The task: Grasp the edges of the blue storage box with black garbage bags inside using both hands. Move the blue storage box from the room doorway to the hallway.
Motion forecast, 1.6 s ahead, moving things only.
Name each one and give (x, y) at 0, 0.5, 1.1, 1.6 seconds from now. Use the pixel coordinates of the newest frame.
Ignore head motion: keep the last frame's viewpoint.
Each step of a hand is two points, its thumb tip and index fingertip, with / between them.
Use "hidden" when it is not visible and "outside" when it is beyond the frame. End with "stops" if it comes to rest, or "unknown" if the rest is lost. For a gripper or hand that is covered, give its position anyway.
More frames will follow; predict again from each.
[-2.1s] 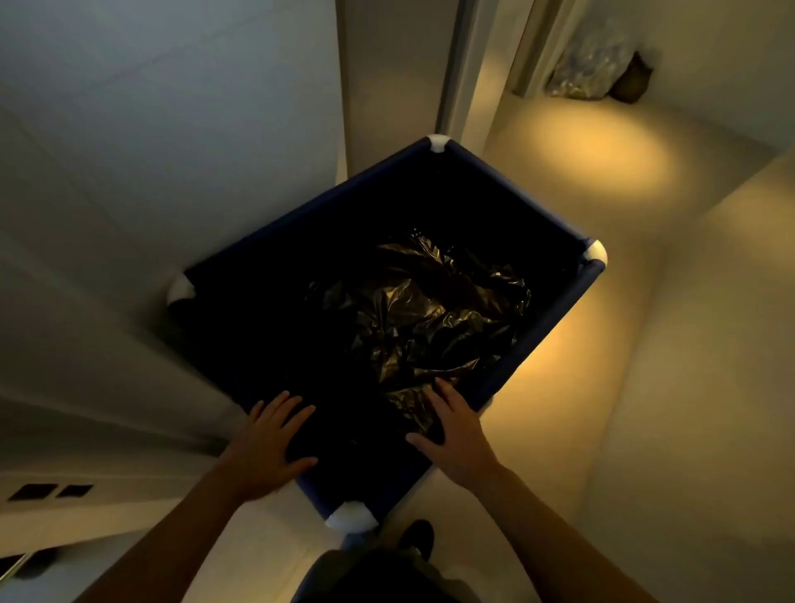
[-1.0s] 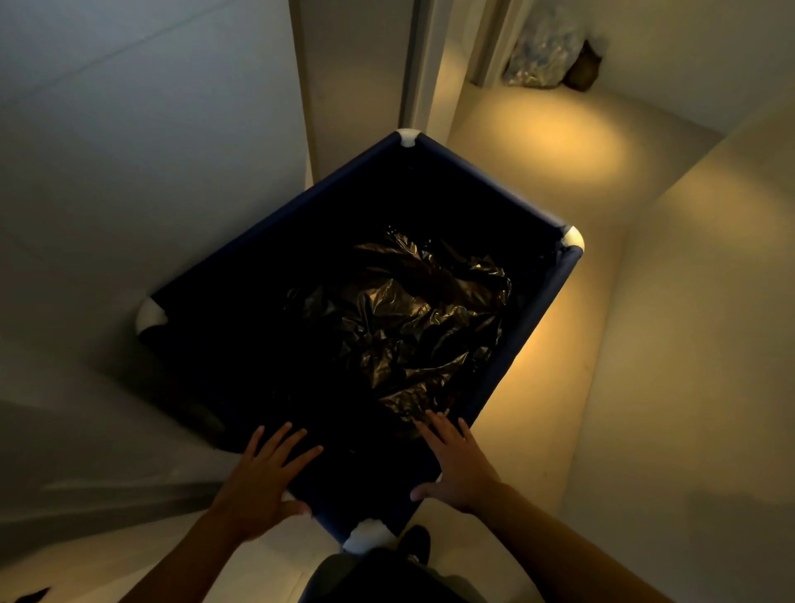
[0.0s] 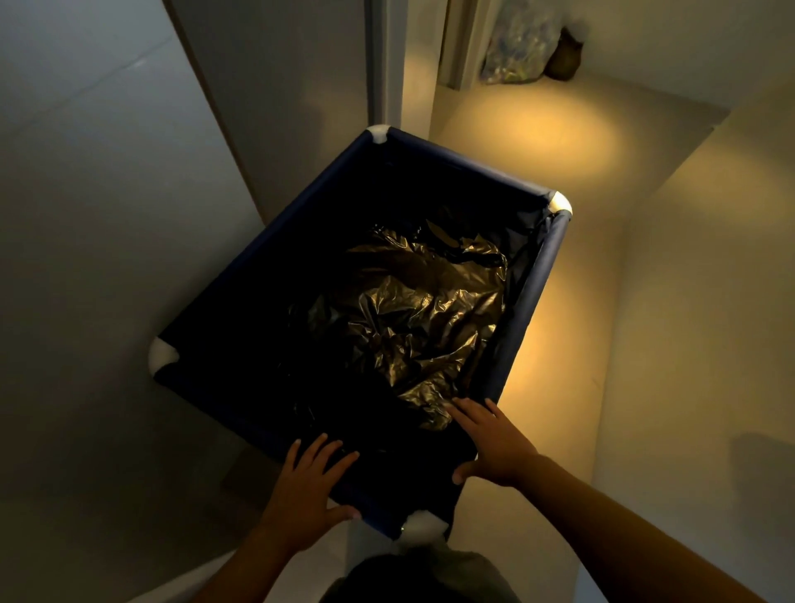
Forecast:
left hand: (361, 512)/(357, 455) (302, 495)/(298, 451) (220, 472)/(237, 424) (225, 464)/(239, 428)
right hand: (448, 476)/(448, 400) (458, 488)/(463, 414) (365, 514)/(428, 472) (356, 537)/(403, 495)

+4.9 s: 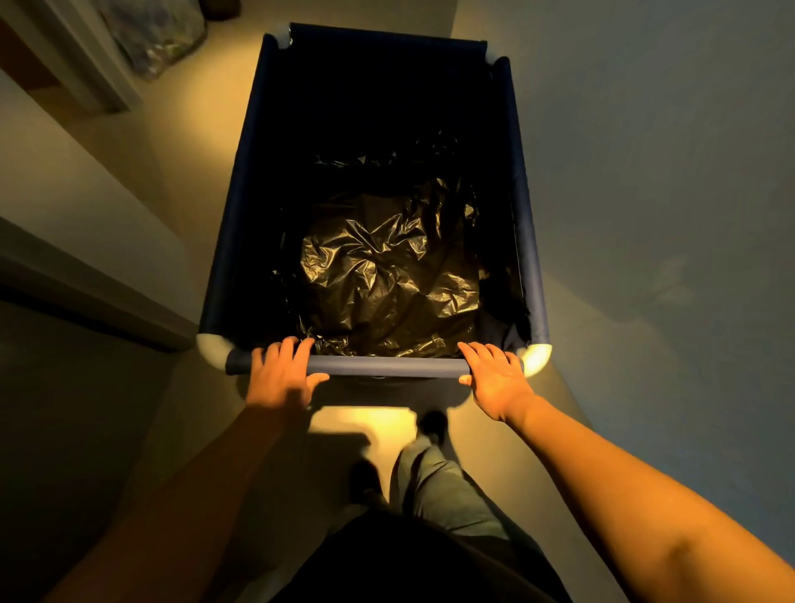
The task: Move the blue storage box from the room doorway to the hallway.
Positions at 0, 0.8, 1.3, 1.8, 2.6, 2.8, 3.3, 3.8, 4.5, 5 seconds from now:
blue fabric storage box with white corners: (379, 205) (372, 234) (385, 247) (394, 234) (381, 235) (383, 235) (400, 223) (393, 224) (325, 210) (283, 179)
left hand: (325, 372)/(309, 340) (324, 416)/(301, 381) (366, 426)/(333, 397) (389, 418)/(354, 390) (382, 423)/(349, 394) (375, 427)/(342, 402) (413, 416)/(367, 401) (444, 404)/(394, 401) (439, 362)/(392, 361) (425, 297)/(377, 309)
right hand: (463, 375)/(463, 342) (462, 398)/(460, 358) (498, 390)/(488, 355) (523, 378)/(511, 343) (522, 380)/(514, 345) (527, 378)/(517, 343) (545, 357)/(528, 325) (547, 324)/(525, 296) (509, 266)/(481, 243) (474, 203)/(448, 186)

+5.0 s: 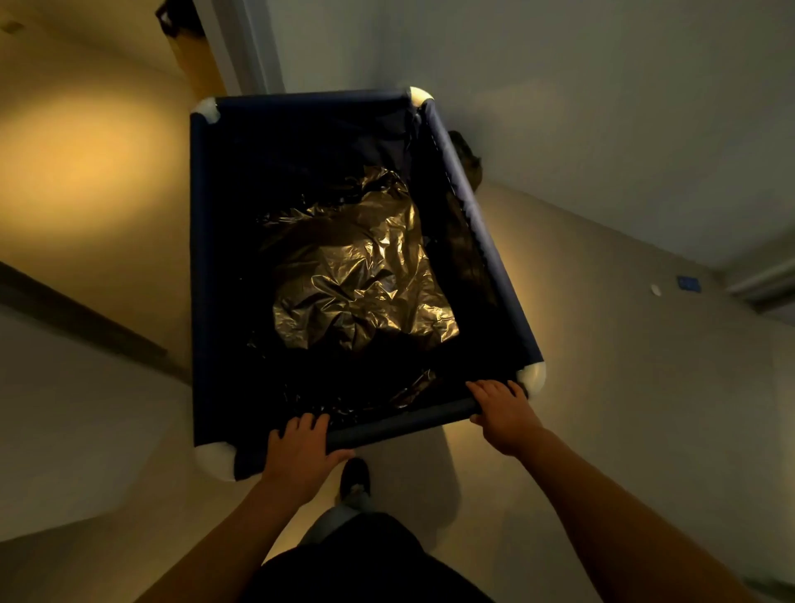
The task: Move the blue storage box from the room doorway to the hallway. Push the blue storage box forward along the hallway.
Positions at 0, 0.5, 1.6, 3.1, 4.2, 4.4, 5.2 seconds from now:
blue fabric storage box with white corners: (348, 271) (381, 233) (402, 223) (432, 293) (447, 293) (446, 286) (468, 252)
left hand: (352, 445)/(323, 414) (400, 369)/(371, 359) (425, 351)/(400, 349) (505, 455)/(479, 445) (517, 475)/(492, 463) (509, 471)/(483, 460) (448, 416)/(420, 409)
right hand: (472, 411)/(468, 377) (489, 334)/(480, 313) (497, 305)/(486, 290) (577, 369)/(564, 343) (598, 387)/(582, 359) (595, 390)/(580, 361) (570, 380)/(560, 354)

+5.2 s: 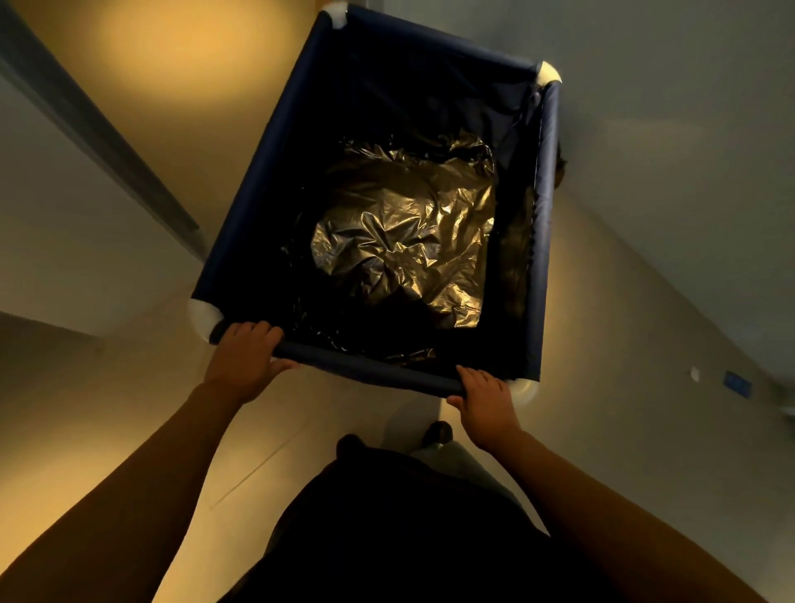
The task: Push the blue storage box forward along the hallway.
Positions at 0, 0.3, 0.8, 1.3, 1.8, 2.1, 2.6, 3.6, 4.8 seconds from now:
blue fabric storage box with white corners: (397, 209) (406, 191) (398, 165) (385, 132) (365, 116) (365, 114) (367, 116) (407, 171) (405, 225)
left hand: (295, 364)/(274, 346) (299, 330)/(279, 312) (321, 308)/(297, 293) (347, 300)/(320, 291) (364, 288)/(336, 279) (366, 286)/(340, 282) (370, 281)/(341, 285) (406, 348)/(377, 342) (461, 415)/(427, 417)
right hand: (449, 393)/(459, 364) (449, 369)/(459, 342) (467, 334)/(471, 309) (486, 287)/(484, 264) (488, 247)/(482, 229) (492, 243)/(483, 229) (491, 243)/(484, 230) (521, 294)/(512, 279) (560, 337)/(540, 310)

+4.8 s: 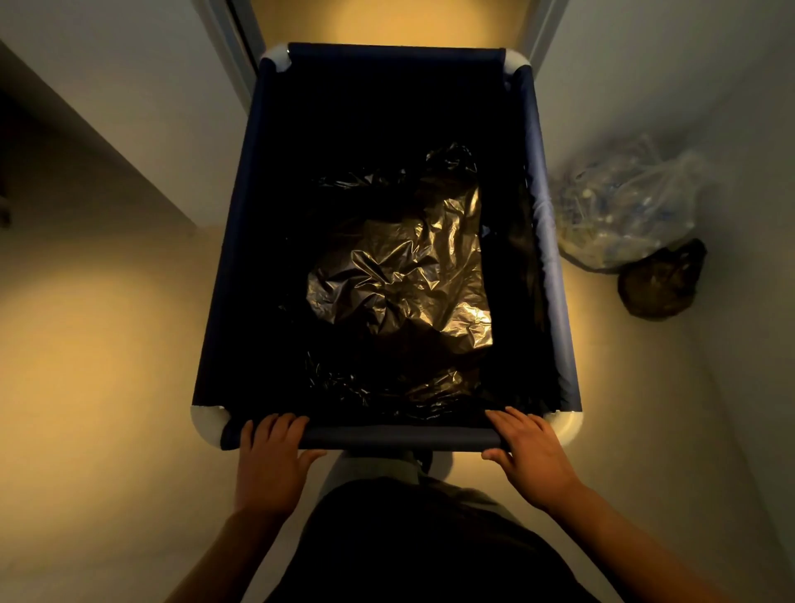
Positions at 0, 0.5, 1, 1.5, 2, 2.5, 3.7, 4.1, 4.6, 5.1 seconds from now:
blue fabric storage box with white corners: (391, 246) (387, 228) (381, 189) (373, 137) (378, 80) (390, 23) outside outside outside outside
left hand: (321, 445)/(304, 427) (324, 415)/(308, 409) (335, 369)/(321, 359) (332, 305)/(319, 297) (327, 228)/(315, 230) (331, 162)/(321, 159) (353, 33)/(339, 29) outside outside outside
right hand: (482, 446)/(487, 407) (481, 423)/(486, 385) (479, 366)/(481, 338) (463, 295)/(471, 278) (452, 233)/(463, 221) (448, 161)/(461, 154) (451, 37)/(460, 31) (450, 1)/(462, 1) outside outside

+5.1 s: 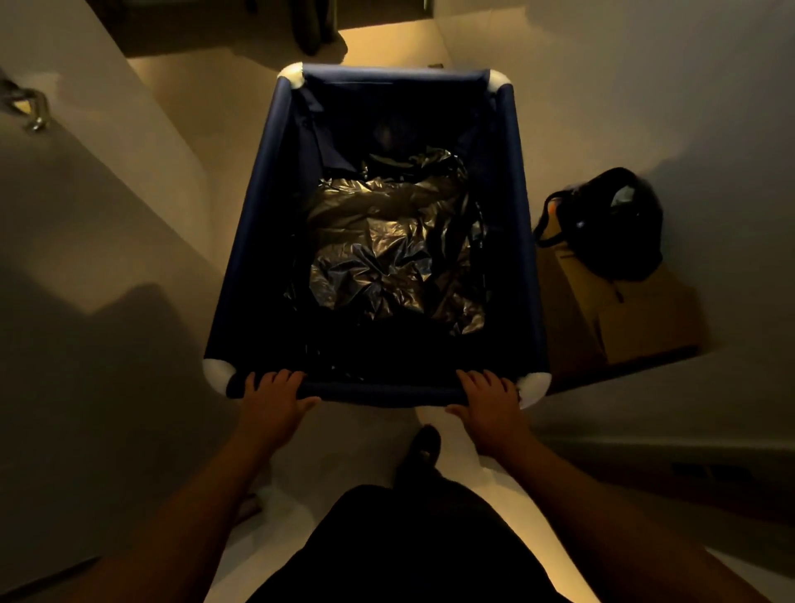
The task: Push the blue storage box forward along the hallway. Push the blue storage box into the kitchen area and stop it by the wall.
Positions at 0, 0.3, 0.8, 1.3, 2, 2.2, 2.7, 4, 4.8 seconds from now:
blue fabric storage box with white corners: (388, 236) (389, 205) (381, 158) (366, 102) (348, 37) (342, 19) outside outside outside
left hand: (318, 395)/(303, 376) (322, 363)/(306, 347) (332, 304)/(324, 293) (340, 226)/(332, 227) (340, 147)/(330, 153) (338, 126)/(328, 134) (330, 81)/(320, 92) (292, 16)/(278, 26) outside/(261, 2)
right hand: (447, 403)/(460, 370) (450, 363)/(460, 332) (449, 298)/(458, 276) (444, 223)/(452, 208) (429, 135)/(433, 126) (424, 112)/(427, 105) (410, 69)/(409, 64) outside outside

